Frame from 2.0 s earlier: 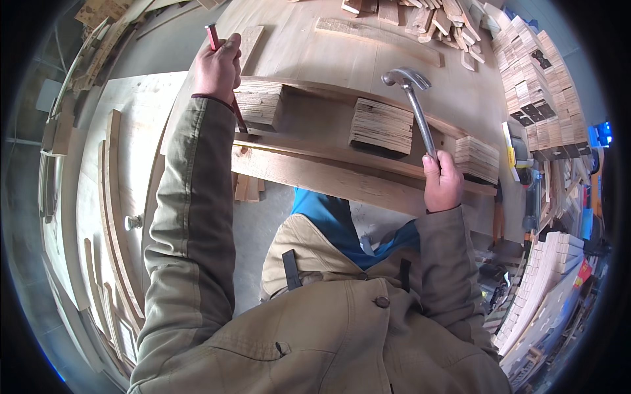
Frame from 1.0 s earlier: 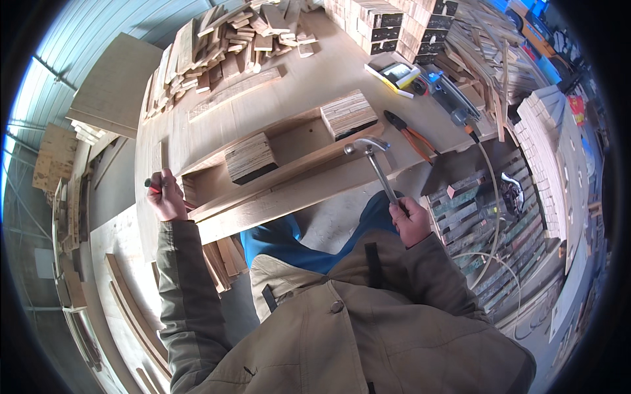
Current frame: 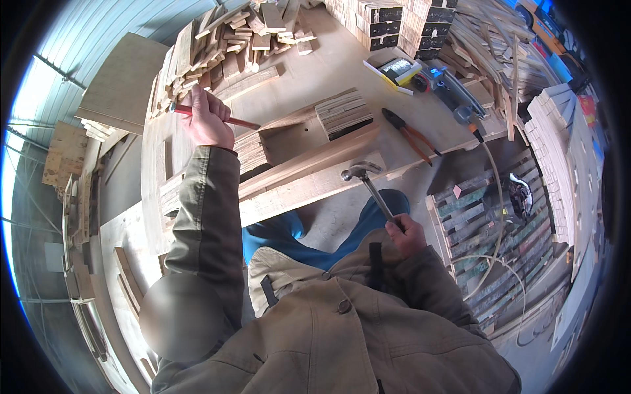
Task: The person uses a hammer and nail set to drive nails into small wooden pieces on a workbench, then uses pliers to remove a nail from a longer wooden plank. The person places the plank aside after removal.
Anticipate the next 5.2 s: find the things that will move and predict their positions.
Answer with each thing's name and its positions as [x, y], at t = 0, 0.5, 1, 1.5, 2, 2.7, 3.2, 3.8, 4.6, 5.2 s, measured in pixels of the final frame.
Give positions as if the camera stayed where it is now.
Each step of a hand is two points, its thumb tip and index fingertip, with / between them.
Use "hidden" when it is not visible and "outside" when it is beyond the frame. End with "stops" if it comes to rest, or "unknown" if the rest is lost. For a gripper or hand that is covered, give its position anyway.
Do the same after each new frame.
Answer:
steel claw hammer: [378, 197] [374, 203] [376, 202] [376, 202] [379, 200] [448, 42] [372, 22] [374, 8] [374, 21] [388, 20]
red steel chisel: [215, 116] [284, 75] [298, 73] [302, 72] [318, 62] [322, 45] [336, 46] stops
left hand: [194, 83]/[205, 102] [266, 39]/[277, 63] [281, 38]/[293, 58] [292, 36]/[297, 58] [327, 30]/[328, 49] [337, 29]/[337, 46] [351, 35]/[350, 45] [351, 36]/[350, 45] [353, 35]/[350, 52] [351, 37]/[348, 52]
right hand: [388, 224]/[390, 225] [387, 229]/[390, 227] [389, 228]/[391, 226] [389, 229]/[391, 227] [392, 230]/[394, 227] [466, 118]/[469, 78] [419, 65]/[400, 31] [422, 49]/[399, 8] [425, 64]/[400, 27] [435, 62]/[414, 23]

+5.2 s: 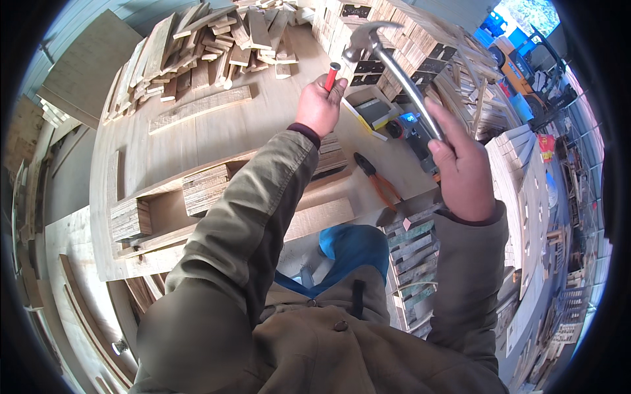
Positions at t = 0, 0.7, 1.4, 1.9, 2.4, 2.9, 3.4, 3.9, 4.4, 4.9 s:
steel claw hammer: [406, 85] [406, 89] [447, 70] [392, 90] [555, 178] [478, 59] [377, 169] [356, 192] stops
red steel chisel: [328, 87] [327, 88] [325, 89] [325, 89] [325, 89] [323, 91] [317, 92] [316, 112] [315, 133] [310, 136]
long thin wooden plank: [217, 164] [217, 164] [217, 164] [217, 164] [217, 164] [217, 164] [217, 164] [238, 162] [248, 127] [242, 131]
layered plywood block: [205, 189] [205, 189] [205, 189] [205, 189] [205, 189] [205, 189] [205, 189] [205, 189] [226, 161] [230, 163]
layered plywood block: [130, 220] [130, 220] [130, 220] [130, 220] [130, 220] [130, 220] [130, 220] [130, 220] [150, 215] [169, 210]
left hand: [347, 79]/[338, 93] [344, 80]/[336, 93] [343, 82]/[335, 97] [341, 85]/[335, 96] [341, 86]/[337, 94] [339, 88]/[333, 98] [343, 89]/[331, 98] [342, 62]/[330, 96] [357, 153]/[340, 166] [349, 153]/[329, 167]
right hand: [438, 138]/[433, 97] [433, 138]/[434, 102] [466, 126]/[464, 116] [435, 129]/[435, 116] unknown

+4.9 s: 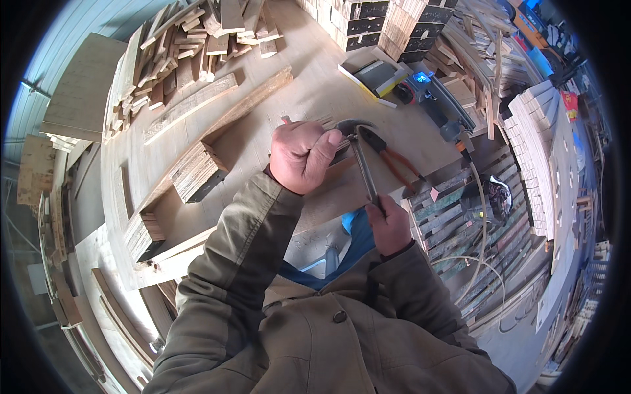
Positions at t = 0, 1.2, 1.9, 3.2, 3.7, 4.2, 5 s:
steel claw hammer: [364, 169] [382, 238] [378, 238] [392, 255] [378, 237] [379, 232] [376, 229]
red steel chisel: [287, 122] hidden hidden hidden hidden [140, 235] [137, 175]
long thin wooden plank: [205, 135] [198, 143] [199, 140] [219, 133] [206, 142] [223, 153] [220, 156]
layered plywood block: [199, 172] [201, 172] [203, 166] [202, 173] [201, 169] [212, 191] [203, 199]
left hand: [337, 135]/[318, 155] [194, 173]/[169, 149] [202, 193]/[175, 154] [199, 208]/[177, 158] [204, 196]/[179, 157] [213, 211]/[191, 166] [77, 149]/[94, 181]
right hand: [369, 205]/[368, 198] [385, 268]/[389, 259] [382, 265]/[388, 259] [380, 263]/[390, 261] [379, 257]/[387, 255] stops

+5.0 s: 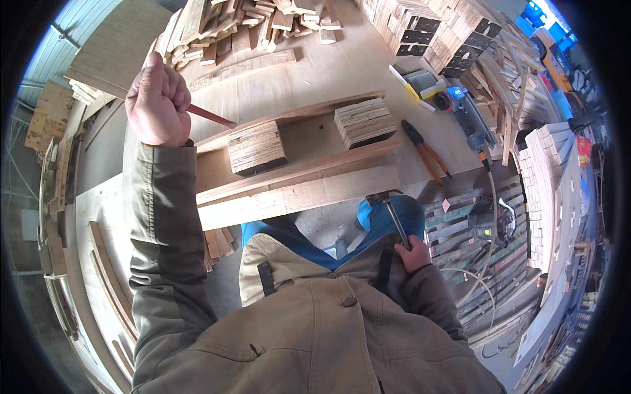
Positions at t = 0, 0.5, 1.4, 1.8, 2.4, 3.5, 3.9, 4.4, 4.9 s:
steel claw hammer: [396, 221] [397, 221] [403, 228] [409, 192] outside [306, 9] [260, 64] [256, 66] [306, 72]
red steel chisel: [193, 109] [211, 108] [236, 85] [233, 73] [228, 73] [228, 76] stops
left hand: [150, 56]/[157, 93] [177, 54]/[180, 92] [254, 49]/[246, 74] [258, 54]/[253, 77] [256, 54]/[257, 78] [251, 59]/[244, 84] stops
right hand: [396, 246]/[404, 248] [396, 246]/[403, 247] [402, 255]/[408, 254] [412, 233]/[414, 221] [357, 73]/outside [350, 78]/[335, 22] [324, 116]/[299, 76] [324, 117]/[303, 72] [352, 135]/[339, 95]

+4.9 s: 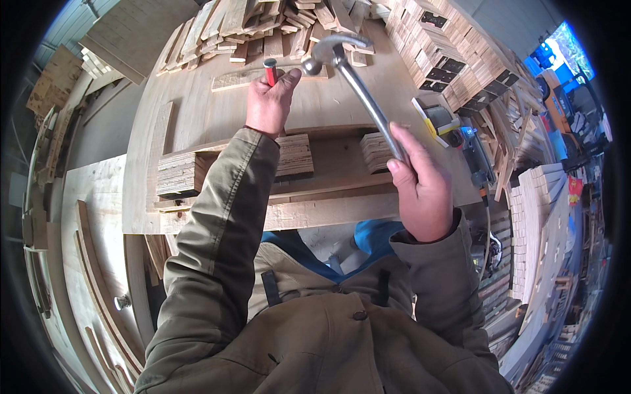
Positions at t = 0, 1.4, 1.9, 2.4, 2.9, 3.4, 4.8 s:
steel claw hammer: [367, 98] [336, 161] [337, 160] [339, 159] [340, 154] stops
red steel chisel: [272, 81] [283, 118] [275, 137] [272, 152] [272, 154] [274, 114] [289, 155]
long thin wooden plank: [288, 131] [291, 131] [285, 133] [278, 133] [278, 129] [288, 125] [278, 116]
layered plywood block: [294, 157] [289, 144] [285, 146] [283, 150] [280, 148] [288, 144] [283, 155]
layered plywood block: [180, 173] [189, 153] [184, 154] stops
left hand: [298, 71]/[286, 94] [259, 146]/[267, 160] [265, 184]/[271, 191] [285, 209]/[280, 212] [300, 207]/[279, 211] [248, 108]/[247, 141] [324, 200]/[306, 207]
right hand: [395, 164]/[394, 128] [360, 204]/[355, 172] [359, 201]/[354, 169] [360, 198]/[355, 167] stops

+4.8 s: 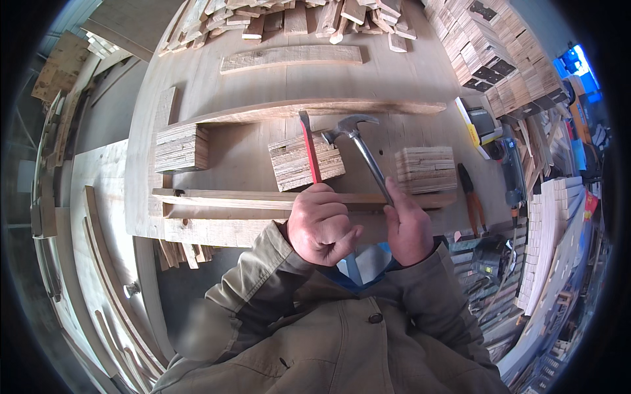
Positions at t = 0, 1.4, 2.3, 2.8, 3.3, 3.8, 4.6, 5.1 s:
steel claw hammer: [371, 161] [406, 270] [407, 259] stops
red steel chisel: [314, 167] hidden hidden hidden hidden hidden [166, 135] [183, 136]
long thin wooden plank: [300, 106] [304, 106] [315, 105] [315, 106] [363, 119] [362, 123] [365, 144] [365, 144]
layered plywood block: [181, 149] [185, 152] [191, 153] [192, 151] [239, 159] [241, 170] [235, 189] [235, 189]
left hand: [355, 227]/[333, 234] [182, 149]/[154, 133] [197, 156]/[165, 132] [199, 154]/[163, 129] [248, 163]/[204, 128] [240, 174]/[209, 141] [115, 56]/[121, 108] [142, 60]/[145, 104]
right hand: [389, 211]/[390, 177] [409, 295]/[415, 289] [409, 285]/[415, 280] stops

